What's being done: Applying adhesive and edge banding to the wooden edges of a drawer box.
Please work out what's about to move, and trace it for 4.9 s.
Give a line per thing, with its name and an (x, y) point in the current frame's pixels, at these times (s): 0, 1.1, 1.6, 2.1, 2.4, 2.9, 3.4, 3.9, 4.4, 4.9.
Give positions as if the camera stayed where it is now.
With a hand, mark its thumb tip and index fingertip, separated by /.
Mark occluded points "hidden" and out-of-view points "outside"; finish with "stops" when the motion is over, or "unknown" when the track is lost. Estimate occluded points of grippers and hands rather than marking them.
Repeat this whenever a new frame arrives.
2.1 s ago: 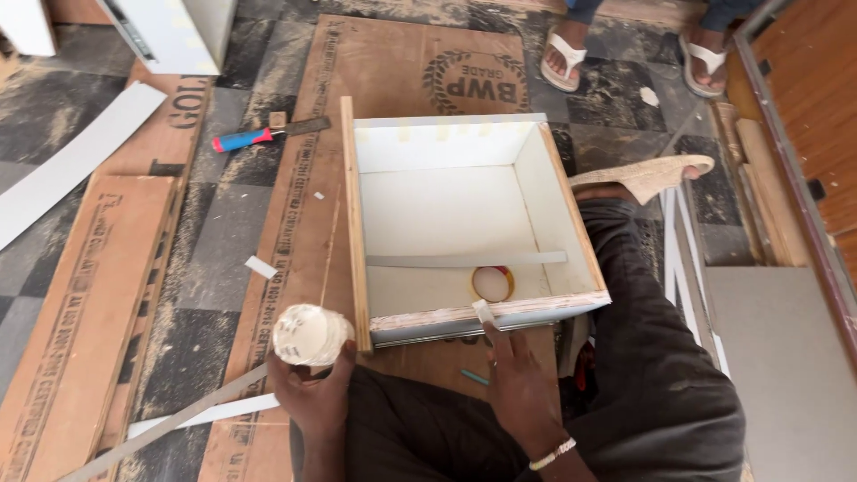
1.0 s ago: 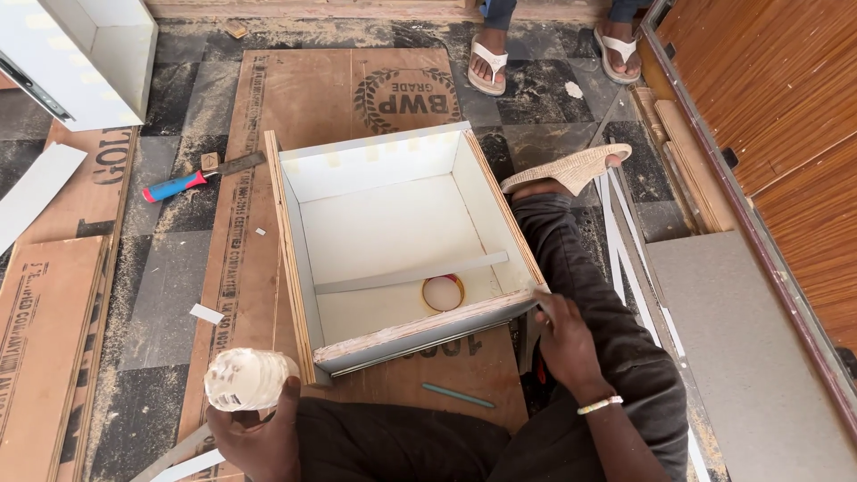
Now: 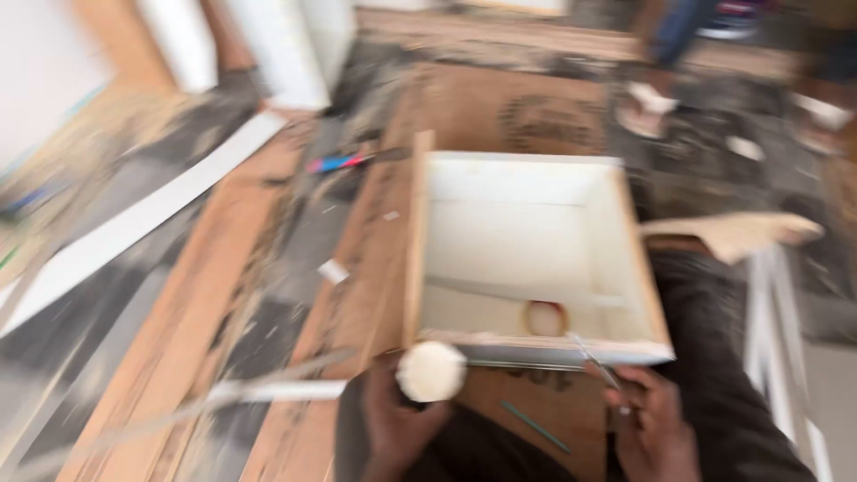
white glue container: (431, 372) hidden hidden outside stops
small flat glue spreader: (587, 353) hidden hidden hidden outside stops
white edge banding strip: (522, 293) (522, 293) (524, 288) (608, 316) (586, 344) (576, 338) (565, 341) (553, 341) (553, 336) (544, 340)
right hand: (621, 396)/(623, 367) (526, 303)/(551, 310) (518, 291)/(509, 279) (575, 329)/(552, 285) (551, 358)/(521, 325) (544, 353)/(514, 322) (533, 357)/(509, 328) (526, 355)/(513, 333) (493, 368)/(478, 314) (424, 357)/(418, 329)

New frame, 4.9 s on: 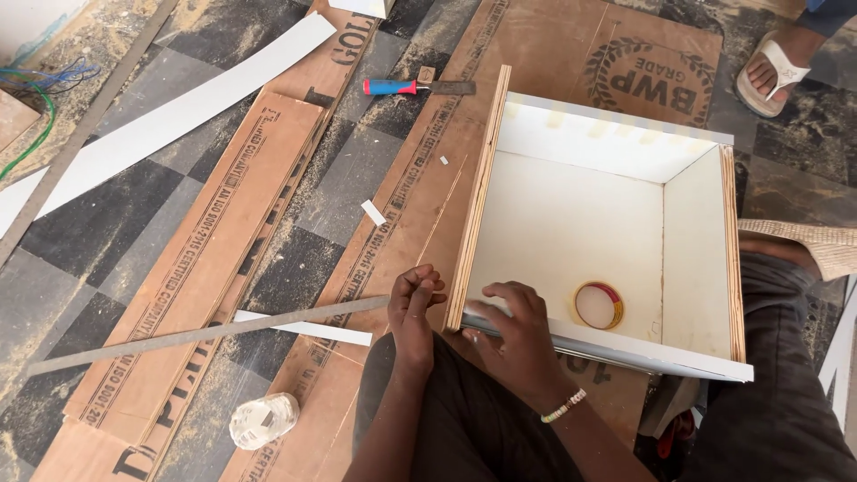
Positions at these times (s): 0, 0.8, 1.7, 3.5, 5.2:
white plywood drawer box: (603, 225) (603, 225) (553, 239) (615, 218) (609, 230)
white edge banding strip: (605, 343) (587, 328) (467, 298) (537, 127) (530, 117)
masking tape roll: (597, 305) (597, 305) (597, 305) (597, 305) (608, 374)
left hand: (426, 282)/(429, 269) (455, 323)/(401, 302) (380, 214)/(412, 200) (501, 130)/(484, 107) (550, 375)/(543, 338)
right hand: (469, 334)/(469, 303) (761, 299)/(786, 283) (686, 328)/(679, 317) (613, 321)/(600, 291) unknown

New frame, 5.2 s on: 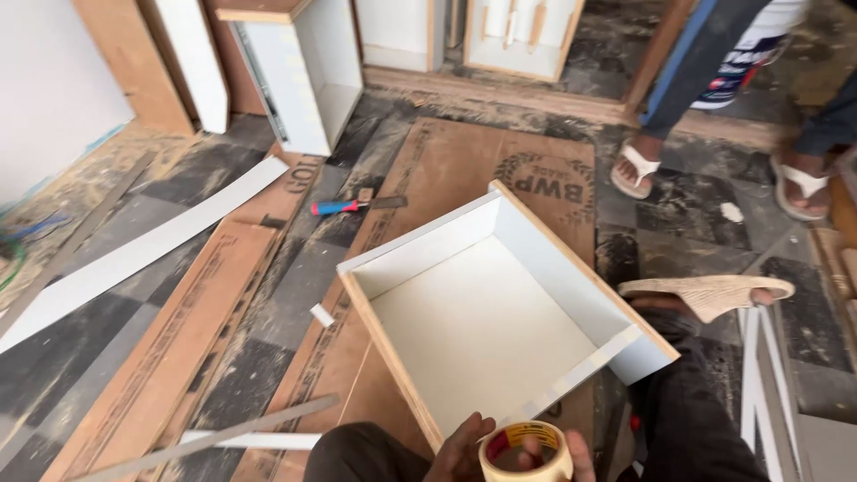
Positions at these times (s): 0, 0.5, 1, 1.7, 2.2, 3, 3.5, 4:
white plywood drawer box: (498, 315) (498, 315) (498, 315) (497, 337) (502, 338) (510, 339) stops
white edge banding strip: (418, 232) (418, 232) (418, 232) (421, 245) (420, 253) (419, 267) stops
masking tape roll: (526, 454) (509, 471) (579, 398) (720, 365) (770, 356) (516, 350) (530, 394) (544, 476)
left hand: (468, 463)/(464, 425) (477, 470)/(481, 447) (422, 417)/(407, 407) (422, 403)/(391, 373) unknown

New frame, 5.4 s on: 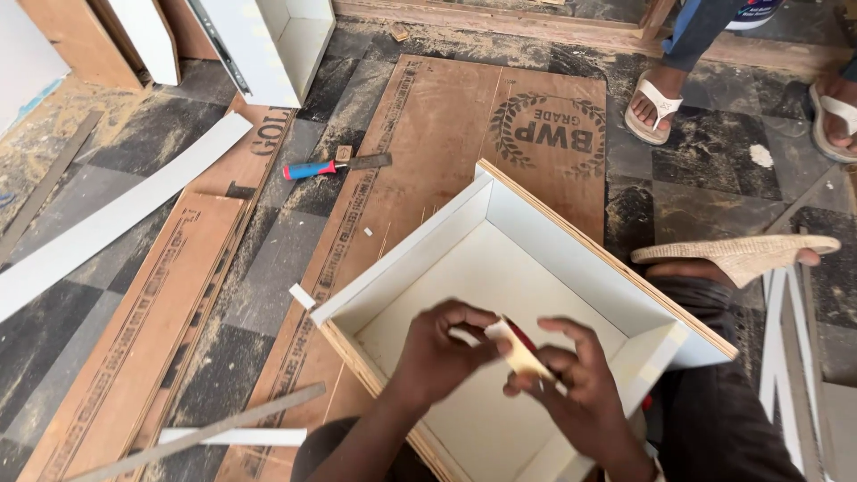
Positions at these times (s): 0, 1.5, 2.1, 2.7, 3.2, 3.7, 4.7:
masking tape roll: (521, 352) (503, 231) (503, 232) (508, 239) (497, 251) (484, 238) (479, 258)
left hand: (504, 343)/(496, 326) (498, 182)/(477, 203) (506, 197)/(491, 191) (506, 194)/(490, 178) (472, 194)/(455, 198) (469, 179)/(456, 189) (482, 210)/(468, 215)
right hand: (526, 379)/(542, 327) (505, 197)/(499, 207) (506, 204)/(502, 207) (504, 232)/(509, 238) (494, 246)/(521, 200) (490, 207)/(490, 204) (474, 221)/(474, 228)

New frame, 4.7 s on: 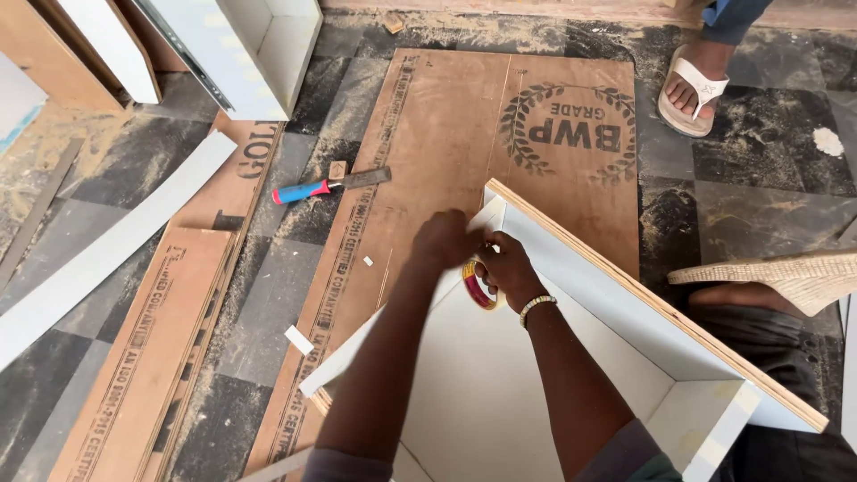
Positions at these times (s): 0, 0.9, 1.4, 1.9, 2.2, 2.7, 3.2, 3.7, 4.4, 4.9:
masking tape roll: (482, 284) (486, 318) (452, 312) (449, 324) (455, 317) (457, 319) (443, 331) (424, 347) (425, 338) (428, 336)
left hand: (483, 225)/(468, 230) (456, 252)/(427, 230) (427, 243)/(408, 254) (438, 258)/(417, 275) (442, 258)/(430, 262) (453, 263)/(439, 266) (450, 267)/(431, 250) (399, 299)/(392, 300) (404, 264)/(389, 279) (409, 290)/(392, 287)
right hand: (474, 242)/(474, 249) (484, 309)/(518, 241) (452, 282)/(458, 265) (445, 281)/(450, 282) (449, 281)/(453, 285) (458, 292)/(451, 277) (473, 320)/(474, 317) (424, 359)/(468, 279) (419, 304)/(426, 299) (420, 298)/(422, 304)

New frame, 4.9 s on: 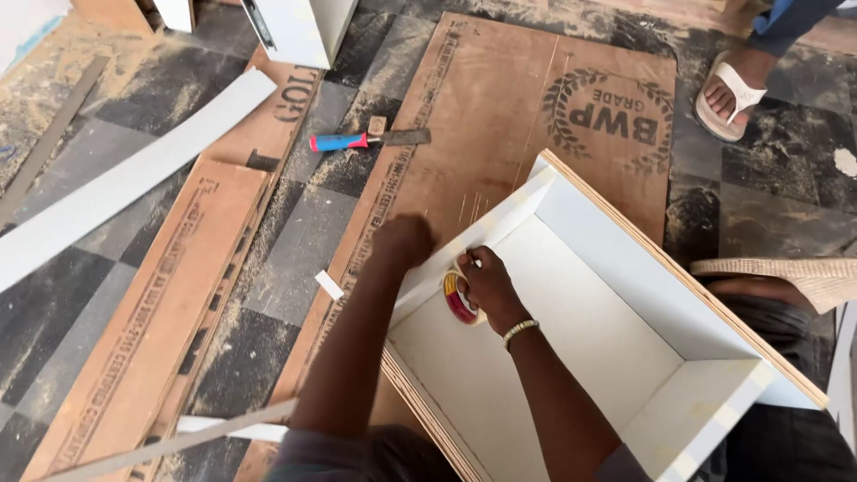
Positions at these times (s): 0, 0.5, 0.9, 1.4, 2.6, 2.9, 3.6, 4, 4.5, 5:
masking tape roll: (463, 296) (460, 307) (460, 308) (548, 303) (418, 327) (422, 332) (429, 331) (496, 319) (380, 427) (391, 351)
left hand: (444, 252)/(425, 248) (460, 259)/(444, 251) (459, 252)/(438, 248) (459, 260)/(441, 248) (403, 248)/(386, 255) (403, 262)/(390, 274) (423, 285)/(408, 276) (408, 293)/(397, 261) (370, 387)/(365, 379) (345, 278)/(329, 287)
right hand: (460, 259)/(460, 266) (461, 262)/(457, 263) (460, 276)/(452, 264) (529, 311)/(531, 300) (417, 286)/(422, 285) (415, 288)/(421, 293) (422, 302)/(424, 295) (483, 325)/(487, 321) (370, 428)/(405, 332) (373, 326)/(381, 320)

